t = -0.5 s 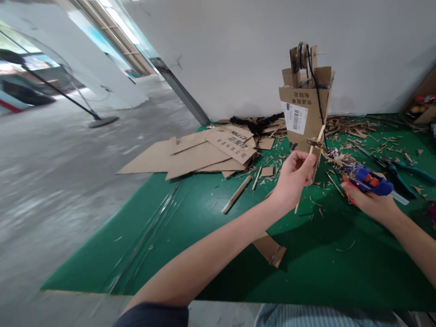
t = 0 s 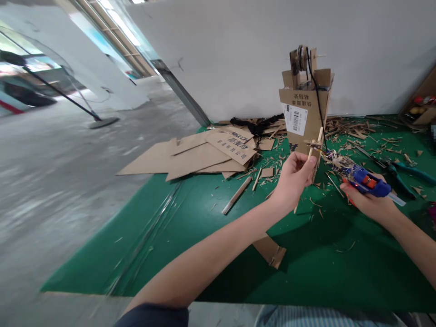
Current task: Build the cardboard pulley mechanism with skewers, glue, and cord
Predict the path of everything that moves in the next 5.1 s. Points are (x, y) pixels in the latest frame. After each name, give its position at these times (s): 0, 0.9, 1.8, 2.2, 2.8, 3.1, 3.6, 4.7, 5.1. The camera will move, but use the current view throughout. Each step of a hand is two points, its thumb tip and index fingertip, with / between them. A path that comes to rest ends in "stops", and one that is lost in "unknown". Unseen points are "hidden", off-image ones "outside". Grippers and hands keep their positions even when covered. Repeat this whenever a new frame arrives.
left hand: (315, 156)/(307, 164) (322, 154)/(310, 164) (324, 156)/(310, 166) (324, 157)/(312, 167) (319, 153)/(312, 166) (318, 151)/(316, 165) (321, 156)/(312, 167) (319, 151)/(314, 165) (319, 152)/(314, 165)
right hand: (337, 185)/(342, 187) (339, 180)/(350, 183) (339, 182)/(347, 184) (339, 181)/(348, 183) (340, 180)/(348, 181) (340, 179)/(349, 182) (339, 182)/(347, 184) (341, 180)/(347, 181) (340, 179)/(353, 184)

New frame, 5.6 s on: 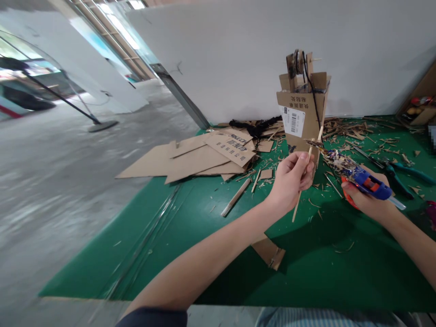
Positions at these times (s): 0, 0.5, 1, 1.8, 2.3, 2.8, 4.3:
blue hot glue gun: (363, 181) (362, 181) (362, 181) (362, 180) (370, 173) (372, 171) (372, 169)
right hand: (337, 180)/(351, 184) (338, 181)/(351, 185) (338, 182)/(352, 185) (336, 182)/(349, 185) (341, 182)/(346, 194) (343, 180)/(349, 194) (344, 175)/(345, 182)

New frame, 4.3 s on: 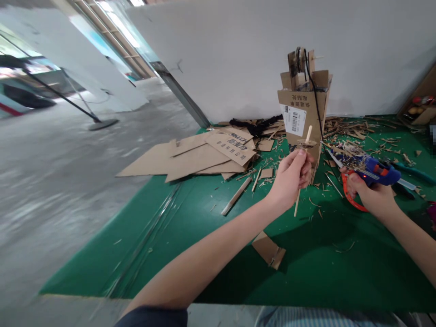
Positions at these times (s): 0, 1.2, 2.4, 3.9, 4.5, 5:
wooden skewer with cardboard disc: (306, 149) (311, 153) (308, 158) (308, 154) (308, 153) (296, 141)
blue hot glue gun: (373, 169) (379, 172) (378, 181) (376, 178) (373, 177) (367, 154)
left hand: (309, 146)/(309, 163) (315, 152)/(317, 169) (313, 159)/(309, 170) (312, 156)/(307, 168) (311, 155)/(311, 167) (300, 142)/(304, 150)
right hand: (345, 174)/(346, 182) (346, 181)/(345, 186) (341, 188)/(345, 194) (340, 186)/(343, 190) (341, 182)/(347, 187) (351, 161)/(359, 151)

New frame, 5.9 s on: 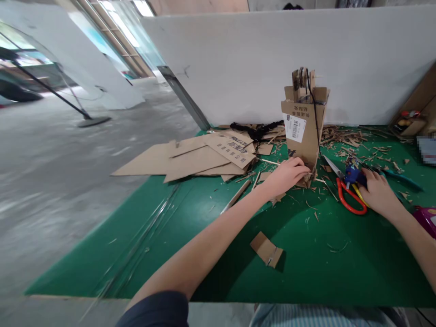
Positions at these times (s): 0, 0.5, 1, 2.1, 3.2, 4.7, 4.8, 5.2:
wooden skewer with cardboard disc: (294, 169) (294, 169) (293, 168) (290, 164) (289, 164) (283, 152) stops
blue hot glue gun: (354, 174) (353, 175) (352, 175) (361, 164) (368, 166) stops
scissors with red and yellow handles: (345, 184) (345, 184) (345, 184) (345, 184) (345, 182) (359, 178) (360, 178) (357, 184)
small cardboard piece: hidden hidden hidden hidden hidden (310, 144) (316, 133) (324, 133)
left hand: (304, 173)/(309, 173) (308, 172)/(312, 171) (302, 171)/(308, 169) (299, 168)/(301, 167) (296, 164)/(299, 163) (312, 141)/(301, 144) (314, 135)/(303, 137) (321, 136)/(310, 137)
right hand: (359, 182)/(361, 170) (357, 182)/(359, 171) (357, 183)/(358, 170) (367, 168)/(366, 160) (351, 193)/(354, 182) (345, 198)/(345, 171) (345, 198)/(343, 172) (339, 203)/(339, 171)

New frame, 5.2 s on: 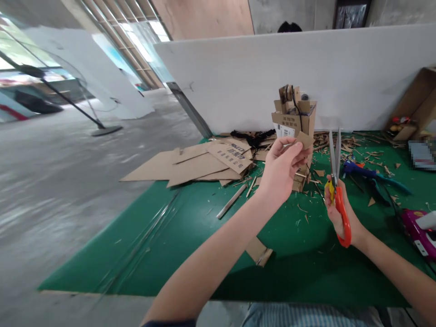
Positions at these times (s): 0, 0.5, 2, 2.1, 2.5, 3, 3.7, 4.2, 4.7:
small cardboard piece: (305, 141) (314, 150) (311, 150) (309, 151) (313, 153) (311, 153) (315, 156) (316, 156) (311, 159)
left hand: (303, 144)/(293, 145) (312, 152)/(307, 156) (311, 151)/(306, 158) (311, 152)/(306, 158) (313, 153)/(308, 160) (310, 153)/(307, 158) (317, 157)/(312, 162) (319, 157)/(313, 161) (320, 161)/(316, 167)

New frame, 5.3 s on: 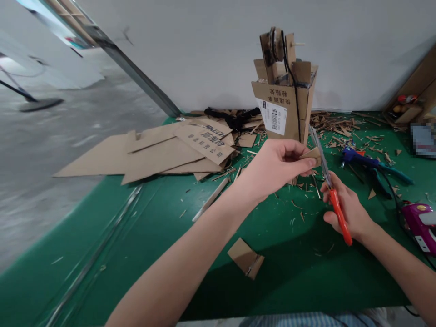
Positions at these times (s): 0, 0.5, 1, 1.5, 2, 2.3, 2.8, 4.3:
small cardboard piece: (313, 157) (319, 154) (322, 160) (314, 156) (307, 154) (310, 153) (306, 153) (304, 146)
left hand: (322, 162)/(317, 167) (326, 156)/(321, 163) (328, 164)/(322, 169) (324, 160)/(317, 162) (317, 157)/(313, 164) (318, 156)/(314, 163) (316, 155)/(312, 165) (313, 149)/(308, 159)
right hand: (326, 219)/(321, 172) (328, 217)/(323, 173) (335, 226)/(323, 175) (328, 220)/(321, 172) (328, 220)/(321, 166) (325, 216)/(319, 168) (325, 216)/(320, 167) (325, 213)/(324, 164)

